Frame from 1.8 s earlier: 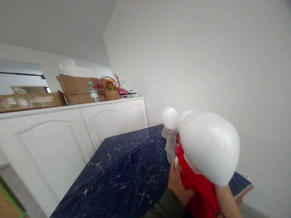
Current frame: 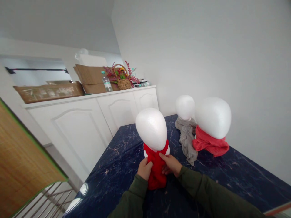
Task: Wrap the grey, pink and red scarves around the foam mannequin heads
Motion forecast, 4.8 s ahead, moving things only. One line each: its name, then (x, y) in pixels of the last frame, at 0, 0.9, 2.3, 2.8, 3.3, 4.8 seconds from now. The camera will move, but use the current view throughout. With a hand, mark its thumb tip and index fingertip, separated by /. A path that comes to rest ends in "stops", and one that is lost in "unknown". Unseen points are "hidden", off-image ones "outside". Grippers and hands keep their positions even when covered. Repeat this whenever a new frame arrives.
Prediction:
white foam mannequin head: (152, 133) (152, 133) (152, 133) (152, 133) (152, 133) (146, 131)
red scarf: (156, 168) (146, 160) (180, 184) (165, 200) (125, 187) (126, 162)
right hand: (159, 154)/(159, 162) (164, 149)/(165, 155) (194, 166)/(195, 156) unknown

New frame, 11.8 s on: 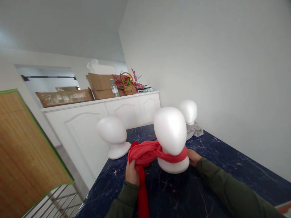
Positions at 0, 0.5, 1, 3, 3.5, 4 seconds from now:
white foam mannequin head: (171, 136) (101, 149) stops
pink scarf: (150, 152) (153, 152) (196, 166) (159, 156) stops
left hand: (136, 157)/(136, 151) (121, 152)/(121, 151) (146, 145)/(143, 137) (108, 172)/(79, 177) (183, 175)/(185, 163) (181, 178)/(179, 164)

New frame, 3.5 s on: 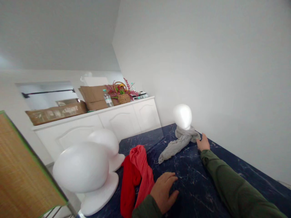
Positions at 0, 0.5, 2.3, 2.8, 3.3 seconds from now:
grey scarf: (181, 141) (175, 142) (191, 131) (164, 138) (162, 143)
left hand: (176, 195)/(179, 179) (176, 197)/(174, 178) (170, 143)/(167, 142) (146, 140)/(146, 140) (148, 154)/(146, 156)
right hand: (197, 138)/(202, 134) (188, 141)/(188, 142) (192, 131)/(191, 131) (195, 132)/(196, 129) (181, 133)/(190, 127)

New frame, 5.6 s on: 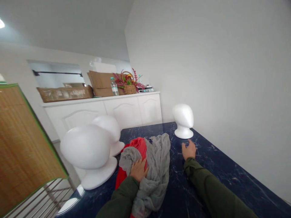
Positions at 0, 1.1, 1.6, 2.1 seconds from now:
white foam mannequin head: (183, 119) (183, 119) (183, 118) (166, 135)
left hand: (147, 167)/(146, 159) (149, 169)/(147, 160) (149, 167)/(146, 158) (141, 161)/(141, 153)
right hand: (183, 143)/(188, 140) (178, 131)/(189, 129) (176, 132)/(185, 130) (158, 160)/(163, 152)

